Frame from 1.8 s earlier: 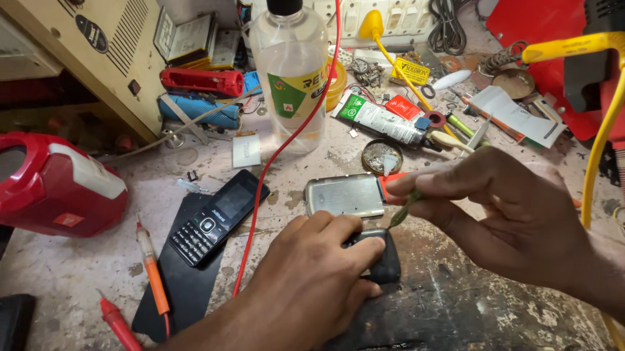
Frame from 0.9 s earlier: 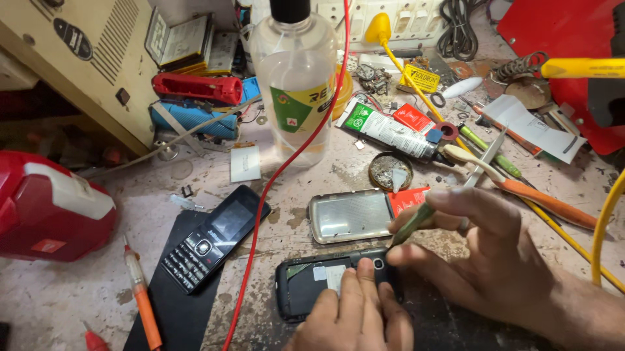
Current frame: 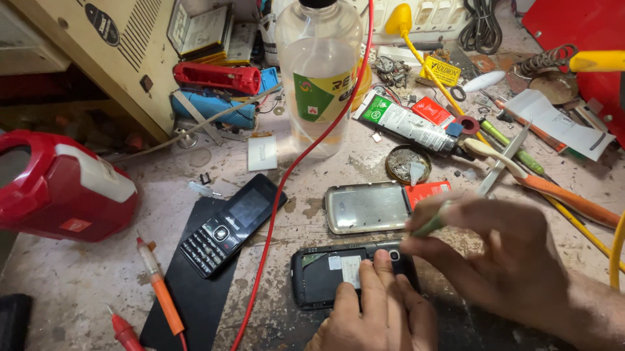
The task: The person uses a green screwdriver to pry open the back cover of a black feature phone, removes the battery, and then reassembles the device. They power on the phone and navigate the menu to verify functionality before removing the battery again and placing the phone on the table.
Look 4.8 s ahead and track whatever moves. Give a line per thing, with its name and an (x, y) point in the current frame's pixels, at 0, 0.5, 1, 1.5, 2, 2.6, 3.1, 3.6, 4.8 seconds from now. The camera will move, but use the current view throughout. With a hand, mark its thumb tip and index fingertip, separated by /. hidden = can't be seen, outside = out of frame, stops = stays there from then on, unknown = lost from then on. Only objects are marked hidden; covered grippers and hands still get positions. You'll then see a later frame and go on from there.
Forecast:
green screwdriver: (431, 223) (430, 211) (434, 212) (439, 203) (441, 212) (439, 212) (437, 222) (437, 225) (382, 193)
left hand: (397, 282)/(388, 283) (394, 280)/(391, 279) (416, 299)/(394, 288) (405, 285)/(386, 289) (399, 283)/(385, 284) (405, 291)/(386, 284) (396, 281)/(384, 284) (399, 277)/(386, 272) (382, 257)/(387, 284)
right hand: (421, 254)/(453, 208) (431, 243)/(462, 185) (429, 248)/(466, 178) (438, 228)/(471, 168) (435, 237)/(476, 178) (434, 243)/(476, 192) (428, 245)/(463, 207) (427, 252)/(459, 214) (379, 218)/(405, 170)

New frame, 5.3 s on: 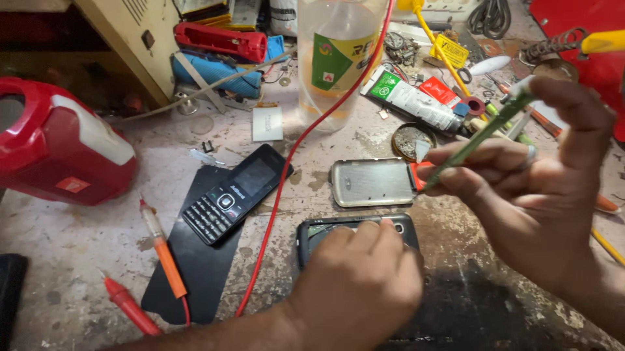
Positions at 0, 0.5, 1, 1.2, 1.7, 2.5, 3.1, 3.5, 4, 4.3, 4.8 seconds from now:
green screwdriver: (476, 140) (479, 201) (476, 200) (477, 201) (481, 225) (467, 244) (470, 239) (466, 242) (465, 240) (465, 241) (467, 235)
left hand: (397, 273)/(387, 263) (414, 280)/(397, 251) (415, 277)/(399, 252) (413, 277)/(398, 252) (415, 277)/(397, 252) (407, 274)/(399, 259) (388, 266)/(387, 262) (391, 260)/(385, 259) (387, 258)/(384, 255) (386, 265)/(383, 262) (389, 267)/(386, 262)
right hand: (453, 174)/(525, 97) (467, 228)/(520, 157) (465, 228)/(513, 158) (464, 230)/(515, 163) (466, 248)/(524, 200) (456, 265)/(520, 224) (466, 247)/(486, 217) (459, 264)/(477, 228) (463, 253)/(476, 230) (453, 252)/(497, 214) (456, 256)/(524, 213)

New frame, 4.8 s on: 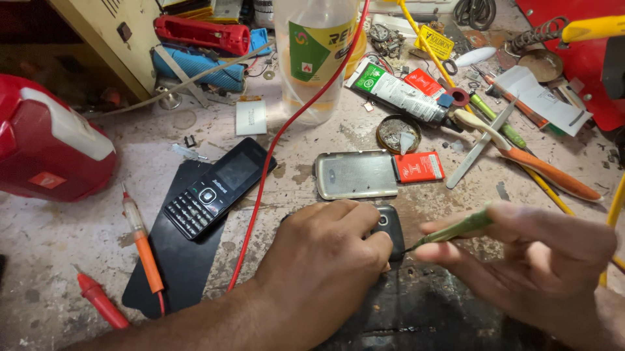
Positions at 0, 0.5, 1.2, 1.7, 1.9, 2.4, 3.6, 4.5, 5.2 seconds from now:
green screwdriver: (452, 231) (480, 196) (407, 144) (395, 154) (391, 154) (392, 149) (401, 158) (417, 158) (403, 174)
black feature phone with open back: (346, 235) (354, 240) (367, 246) (358, 244) (358, 243) (359, 242) (364, 238) stops
left hand: (369, 266)/(365, 260) (381, 282)/(370, 249) (380, 289)/(354, 240) (359, 306)/(339, 210) (355, 303)/(336, 204) (353, 299)/(326, 211) (349, 231)/(345, 206) (343, 210)/(348, 208) (345, 211)/(351, 207)
right hand: (442, 253)/(510, 206) (468, 215)/(545, 168) (396, 168)/(442, 109) (387, 179)/(430, 124) (385, 179)/(425, 124) (383, 173)/(425, 115) (393, 185)/(440, 118) (399, 188)/(449, 117) (392, 201)/(452, 142)

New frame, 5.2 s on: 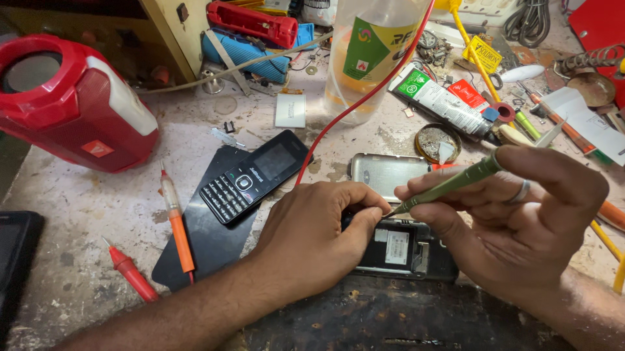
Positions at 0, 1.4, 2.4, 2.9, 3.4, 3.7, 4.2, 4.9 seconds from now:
green screwdriver: (449, 185) (436, 201) (441, 192) (441, 195) (461, 179) (465, 153) (451, 158) (471, 151)
black feature phone with open back: (397, 249) (397, 246) (399, 245) (399, 246) (400, 245) (401, 244) (404, 244) (406, 239)
left hand: (379, 216)/(383, 213) (372, 231)/(370, 184) (374, 229)/(362, 189) (373, 229)/(360, 191) (380, 230)/(371, 197) (392, 279)/(377, 209) (386, 282)/(383, 210) (400, 232)/(399, 207)
right hand: (431, 212)/(510, 159) (422, 219)/(487, 180) (421, 217)/(490, 155) (421, 221)/(466, 187) (438, 206)/(525, 150) (444, 178)/(515, 115) (432, 183)/(497, 127) (455, 170)/(527, 107)

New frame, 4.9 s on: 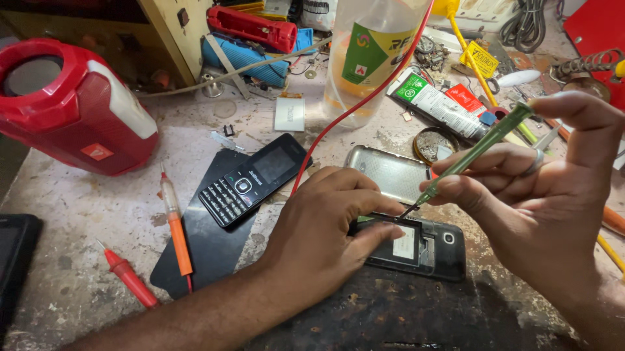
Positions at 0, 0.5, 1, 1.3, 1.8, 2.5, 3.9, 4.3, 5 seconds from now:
green screwdriver: (469, 157) (480, 176) (487, 177) (453, 231) (439, 239) (435, 246) (423, 273) (509, 153) (545, 136)
left hand: (398, 238)/(397, 212) (397, 235)/(382, 224) (408, 271)/(397, 194) (378, 286)/(378, 215) (366, 283)/(375, 200) (358, 272)/(376, 226) (370, 276)/(370, 223) (376, 283)/(383, 215) (388, 255)/(381, 220)
right hand: (453, 175)/(524, 114) (452, 198)/(518, 135) (447, 214)/(458, 183) (437, 258)/(490, 193) (425, 263)/(479, 208) (430, 271)/(480, 238) (407, 282)/(432, 281) (468, 194)/(494, 138) (461, 197)/(473, 170)

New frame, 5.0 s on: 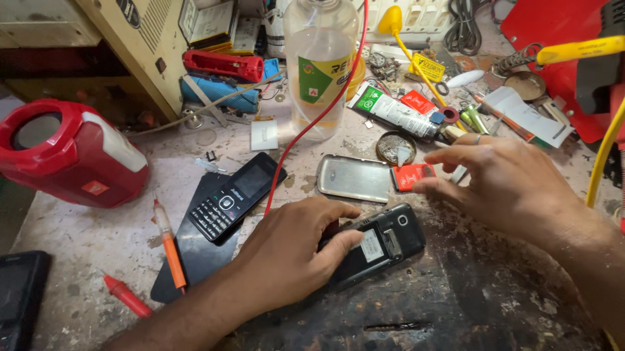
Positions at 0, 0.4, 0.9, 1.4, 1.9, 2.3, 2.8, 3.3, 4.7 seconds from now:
black feature phone with open back: (371, 247) (352, 222) (358, 229) (364, 227) (362, 228) (365, 228) (364, 228) (364, 227) (377, 226)
red phone battery: (414, 176) (423, 186) (415, 179) (373, 207) (368, 215) (377, 218) (379, 219) (380, 218) (376, 210)
left hand: (359, 247)/(353, 218) (346, 204)/(335, 183) (324, 187)/(340, 168) (334, 200)/(339, 159) (351, 220)/(352, 169) (359, 230)/(358, 173) (358, 225)/(365, 171) (359, 228)/(366, 172) (350, 209)/(353, 169)
right hand: (425, 190)/(435, 165) (435, 209)/(456, 190) (431, 192)/(433, 173) (384, 228)/(382, 203) (389, 238)/(375, 211) (398, 235)/(385, 211) (396, 241)/(380, 211) (398, 239)/(382, 208) (401, 231)/(409, 191)

